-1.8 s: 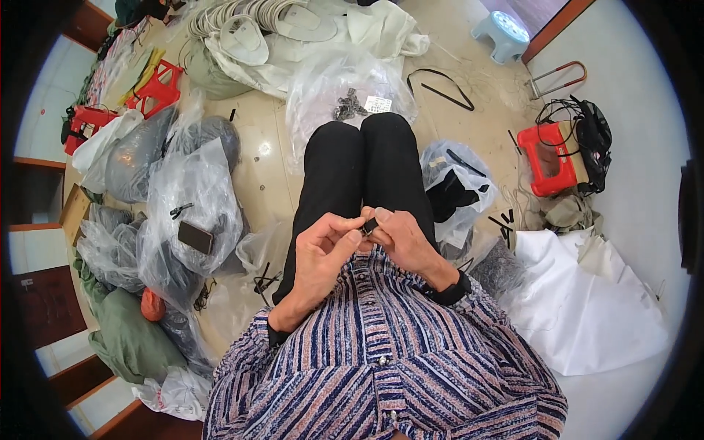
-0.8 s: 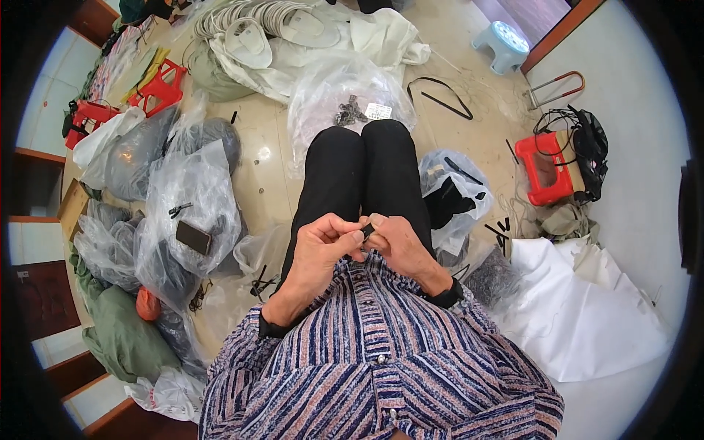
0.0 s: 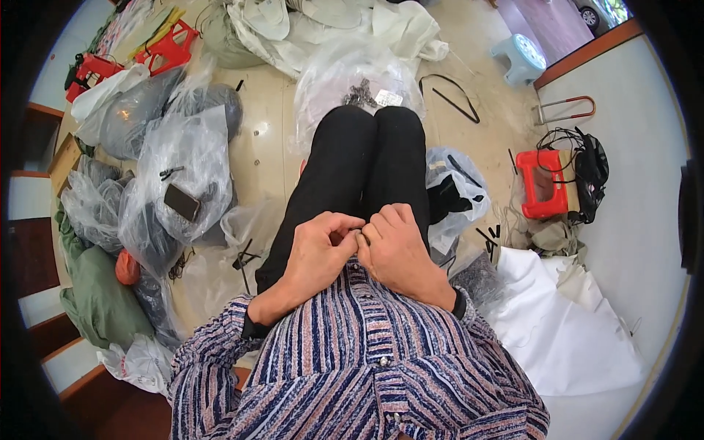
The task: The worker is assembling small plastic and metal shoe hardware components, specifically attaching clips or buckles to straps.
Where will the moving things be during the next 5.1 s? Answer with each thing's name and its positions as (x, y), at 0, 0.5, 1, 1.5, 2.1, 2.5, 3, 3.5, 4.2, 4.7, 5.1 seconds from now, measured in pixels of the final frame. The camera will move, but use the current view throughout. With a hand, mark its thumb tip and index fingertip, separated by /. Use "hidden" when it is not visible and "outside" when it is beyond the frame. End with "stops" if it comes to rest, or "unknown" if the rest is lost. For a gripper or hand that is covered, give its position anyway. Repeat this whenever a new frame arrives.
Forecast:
short black strap with metal buckle: (362, 233) (371, 226) (375, 221) (376, 224) (381, 229) (379, 227) (367, 239) (369, 238) (364, 265) (357, 230) (354, 228)
left hand: (354, 234)/(359, 222) (359, 228)/(366, 225) (368, 223)/(375, 220) (362, 226)/(368, 222) (372, 233)/(378, 226) (366, 229)/(371, 225) (359, 230)/(367, 222) (366, 242)/(375, 233) (369, 268)/(374, 247) (360, 239)/(353, 224) (360, 236)/(359, 217)
right hand: (361, 241)/(367, 235) (366, 230)/(365, 232) (387, 203)/(394, 240) (366, 226)/(374, 231) (393, 212)/(396, 248) (375, 222)/(377, 236) (371, 242)/(375, 235) (370, 244)/(378, 227) (371, 260)/(377, 263) (377, 237)/(387, 218) (371, 239)/(376, 221)

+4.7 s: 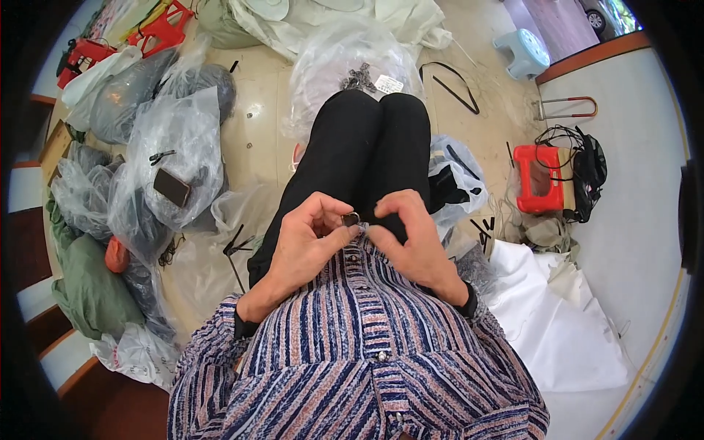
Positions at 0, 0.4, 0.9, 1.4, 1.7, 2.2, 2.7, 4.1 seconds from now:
short black strap with metal buckle: (351, 220) (348, 218) (351, 223) (363, 219) (362, 216) (364, 220) (353, 211) (345, 237)
left hand: (353, 230)/(347, 214) (354, 227)/(353, 207) (355, 236)/(353, 216) (364, 234)/(360, 214) (357, 229)/(354, 209) (353, 228)/(356, 220) (341, 211)/(340, 207) (350, 250)/(357, 233)
right hand: (372, 229)/(383, 209) (365, 230)/(371, 212) (369, 219)/(376, 207) (375, 203)/(371, 229) (370, 205)/(360, 223) (364, 209)/(360, 228) (361, 201)/(355, 219) (365, 245)/(362, 247)

